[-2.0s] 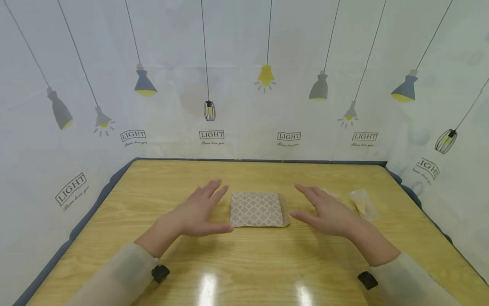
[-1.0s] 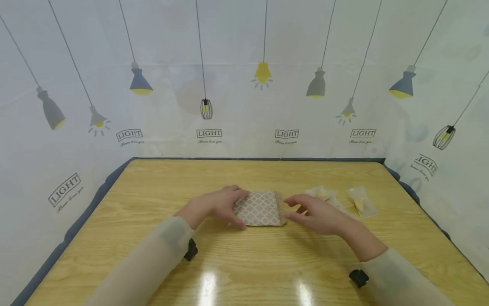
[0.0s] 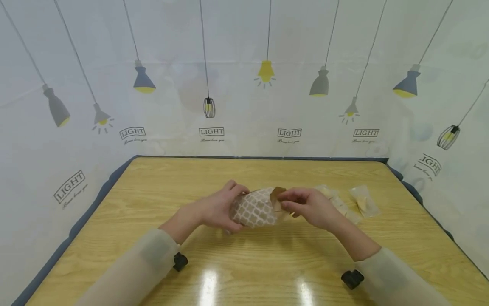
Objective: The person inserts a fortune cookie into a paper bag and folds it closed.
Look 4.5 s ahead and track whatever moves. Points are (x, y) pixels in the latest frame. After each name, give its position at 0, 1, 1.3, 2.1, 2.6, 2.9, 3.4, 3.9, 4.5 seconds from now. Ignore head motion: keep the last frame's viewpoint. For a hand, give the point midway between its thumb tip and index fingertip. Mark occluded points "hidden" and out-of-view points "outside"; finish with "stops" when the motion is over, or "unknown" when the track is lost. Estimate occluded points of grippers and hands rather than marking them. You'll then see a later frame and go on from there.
right hand: (279, 199) (279, 201) (279, 199) (279, 196) (282, 205) (285, 202) (341, 187) (361, 191) (356, 196)

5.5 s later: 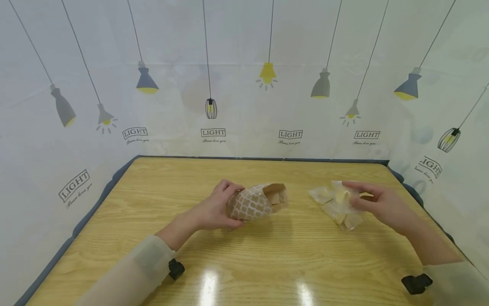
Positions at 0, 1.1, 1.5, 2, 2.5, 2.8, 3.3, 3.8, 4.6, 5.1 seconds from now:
wrapped fortune cookie: (345, 197) (285, 201) (281, 198) (281, 198) (278, 200) (279, 201) (274, 200) (273, 200) (272, 200) hidden
right hand: (341, 189) (287, 191) (284, 189) (287, 188) (282, 194) (281, 196) (303, 190) (340, 199) (336, 209) (338, 213)

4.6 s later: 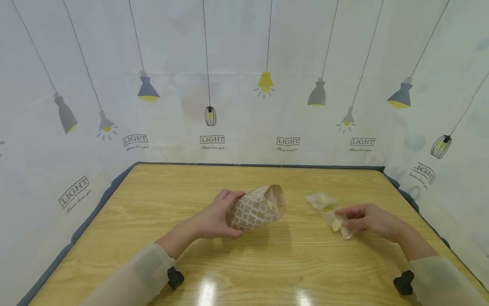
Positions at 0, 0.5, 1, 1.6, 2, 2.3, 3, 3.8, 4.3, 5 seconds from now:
wrapped fortune cookie: (338, 224) (339, 227) (326, 213) (291, 207) (286, 204) (286, 202) (279, 206) (278, 205) hidden hidden
right hand: (334, 214) (336, 218) (322, 204) (294, 198) (290, 196) (291, 194) (285, 197) (279, 202) (277, 202) (321, 189)

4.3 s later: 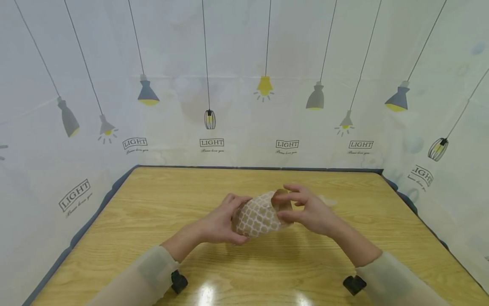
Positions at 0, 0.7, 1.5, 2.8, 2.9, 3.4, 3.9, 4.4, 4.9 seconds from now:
wrapped fortune cookie: (327, 201) (327, 201) (318, 206) (322, 216) (321, 214) (313, 211) (301, 209) (287, 210) (283, 208)
right hand: (276, 205) (320, 192) (316, 200) (315, 213) (314, 210) (310, 203) (298, 201) (288, 202) (280, 203)

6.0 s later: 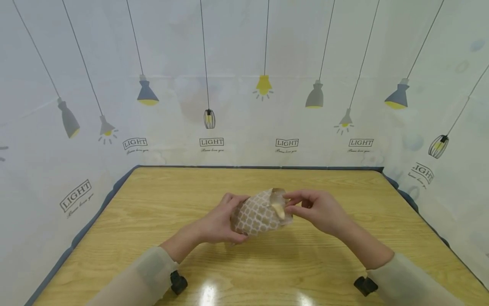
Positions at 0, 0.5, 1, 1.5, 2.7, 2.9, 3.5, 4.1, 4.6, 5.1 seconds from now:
patterned brown paper bag: (260, 213) (260, 215) (260, 214) (254, 194) (263, 210) stops
wrapped fortune cookie: (278, 208) (281, 212) hidden hidden (269, 198) (269, 197) (269, 194) hidden hidden hidden
left hand: (250, 215) (251, 216) (250, 216) (248, 202) (256, 197) (258, 199) (254, 193) (258, 202) (256, 202) (256, 206)
right hand: (283, 202) (276, 206) (277, 203) (281, 192) (273, 200) (273, 201) (277, 192) (276, 200) (274, 202) (274, 205)

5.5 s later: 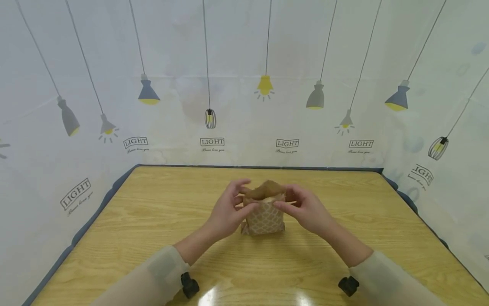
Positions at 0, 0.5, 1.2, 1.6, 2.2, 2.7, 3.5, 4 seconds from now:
patterned brown paper bag: (264, 213) (266, 218) (266, 226) (267, 224) (267, 226) (266, 225) (267, 226) (266, 230)
left hand: (256, 191) (258, 198) (258, 202) (258, 201) (256, 203) (256, 202) (259, 200) (258, 206)
right hand: (275, 195) (277, 201) (276, 205) (278, 205) (279, 205) (279, 206) (276, 203) (274, 207)

